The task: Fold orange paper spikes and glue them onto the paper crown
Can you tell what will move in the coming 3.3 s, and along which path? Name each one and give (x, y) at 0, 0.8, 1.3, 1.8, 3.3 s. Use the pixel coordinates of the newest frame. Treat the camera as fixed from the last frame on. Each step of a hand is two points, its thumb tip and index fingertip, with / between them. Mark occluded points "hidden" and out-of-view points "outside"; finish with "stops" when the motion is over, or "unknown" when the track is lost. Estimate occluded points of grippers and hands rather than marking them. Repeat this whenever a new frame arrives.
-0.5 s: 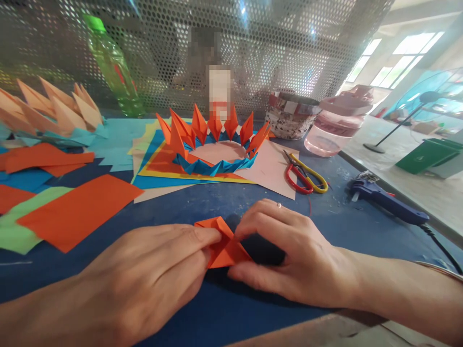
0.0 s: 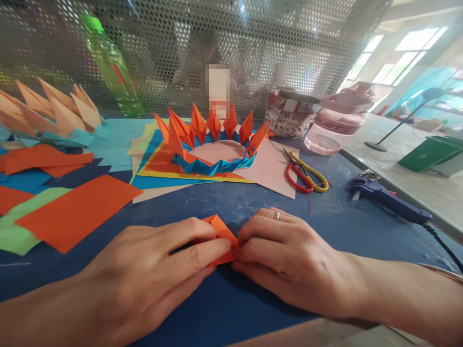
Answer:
left hand: (201, 266)/(227, 251) (211, 247)/(220, 254) (216, 250)/(224, 260) (215, 242)/(214, 252) (213, 239)/(218, 239)
right hand: (238, 261)/(240, 264) (238, 269)/(241, 265) (236, 262)/(242, 261) (244, 252)/(248, 255) (240, 260)/(230, 249)

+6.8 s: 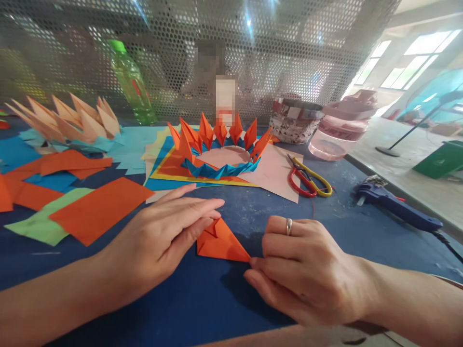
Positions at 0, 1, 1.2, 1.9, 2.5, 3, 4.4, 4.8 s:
folded orange paper spike: (219, 243) (218, 243) (215, 262) (233, 260) (234, 253) (233, 255) (234, 251) (234, 251)
left hand: (209, 225)/(225, 208) (212, 222)/(224, 223) (219, 235)/(233, 227) (197, 273)/(228, 269) (207, 274)/(233, 265) (210, 267)/(235, 267) (224, 251)/(220, 265) (223, 250)/(219, 265)
right hand: (252, 274)/(275, 284) (242, 281)/(235, 254) (240, 270)/(231, 256) (255, 264)/(242, 266) (249, 262)/(254, 269) (248, 268)/(262, 276) (248, 258)/(251, 255) (244, 258)/(249, 251)

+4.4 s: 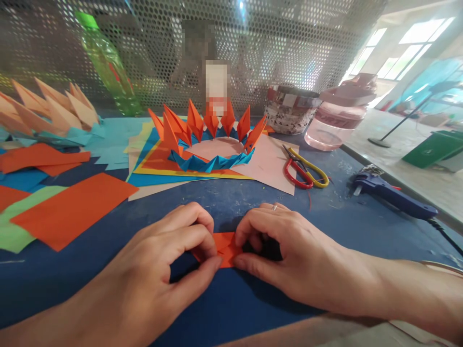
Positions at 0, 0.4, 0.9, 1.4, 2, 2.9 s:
folded orange paper spike: (225, 250) (225, 249) (220, 252) (214, 249) (216, 250) (224, 263)
left hand: (214, 250)/(209, 266) (213, 249)/(208, 265) (205, 251)/(222, 244) (186, 292)/(212, 284) (184, 288)/(214, 287) (180, 290)/(215, 276)
right hand: (240, 256)/(243, 253) (236, 256)/(241, 248) (237, 255)/(222, 256) (238, 255)/(222, 256) (231, 237)/(217, 232) (262, 263)/(222, 271)

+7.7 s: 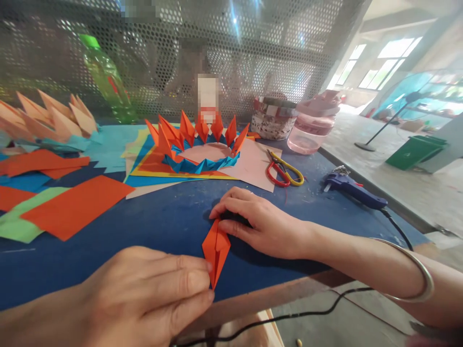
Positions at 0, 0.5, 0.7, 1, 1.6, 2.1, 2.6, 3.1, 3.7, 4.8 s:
folded orange paper spike: (216, 251) (206, 251) (193, 230) (190, 171) (170, 168) (147, 160) (144, 162) (148, 170) (139, 169) (126, 163)
blue hot glue gun: (352, 189) (352, 189) (352, 189) (352, 189) (352, 189) (352, 189) (352, 189) (352, 189) (341, 184) (173, 189)
left hand: (180, 307)/(216, 303) (182, 239)/(209, 231) (177, 203)/(196, 196) (177, 168)/(185, 149) (178, 171)/(188, 173) (147, 153)/(153, 157) (147, 161)/(152, 167) (154, 168)/(150, 175) (146, 170)/(154, 161) (132, 153)/(124, 157)
right hand: (223, 223)/(211, 222) (216, 233)/(224, 224) (208, 220)/(219, 212) (204, 168)/(205, 160) (190, 150)/(190, 159) (265, 138)/(260, 141) (347, 172)/(336, 171) (383, 196)/(369, 194) (341, 190)/(340, 185) (177, 203)/(189, 204)

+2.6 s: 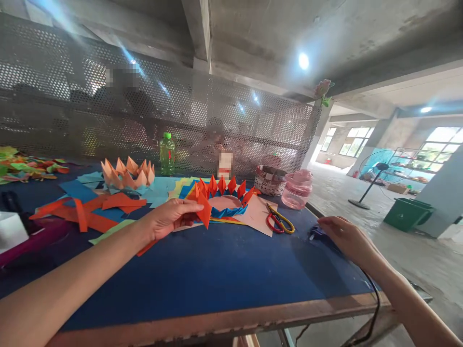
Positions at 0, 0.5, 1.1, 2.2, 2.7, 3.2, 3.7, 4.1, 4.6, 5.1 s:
folded orange paper spike: (203, 207) (202, 212) (198, 211) (188, 206) (190, 206) (190, 205) (188, 204) (185, 201) (184, 198) (181, 195)
blue hot glue gun: (329, 237) (329, 237) (326, 234) (218, 224) (217, 224) (217, 224) (217, 223) (217, 223) (216, 223) (254, 219)
left hand: (204, 207)/(206, 210) (204, 211)/(202, 215) (205, 212)/(204, 206) (193, 201)/(188, 203) (195, 202)/(190, 203) (195, 202)/(190, 203) (194, 198)/(189, 200) (191, 194)/(187, 198) (188, 192)/(183, 194) (184, 185)/(179, 189)
right hand: (321, 223)/(317, 223) (350, 243)/(345, 243) (327, 240)/(328, 236) (215, 234)/(221, 236) (214, 235)/(221, 237) (213, 233)/(223, 237) (214, 233)/(224, 238) (214, 233)/(223, 238) (215, 234)/(224, 237) (252, 229)/(255, 220)

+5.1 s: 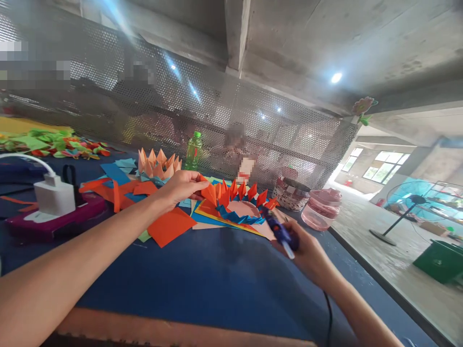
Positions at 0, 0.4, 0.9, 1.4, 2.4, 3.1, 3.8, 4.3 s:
folded orange paper spike: (209, 193) (211, 191) (212, 189) (220, 206) (240, 249) (242, 254) (245, 261) (246, 263)
blue hot glue gun: (279, 231) (340, 260) (351, 270) stops
blue paper crown with orange spikes: (242, 206) (242, 206) (242, 206) (237, 240) (240, 241) stops
right hand: (274, 242)/(278, 232) (338, 264)/(344, 262) (237, 221)/(239, 208) (235, 270)/(232, 275) (242, 283)/(238, 282) (246, 284)/(240, 287) (241, 280)/(243, 284) (241, 279)/(245, 285)

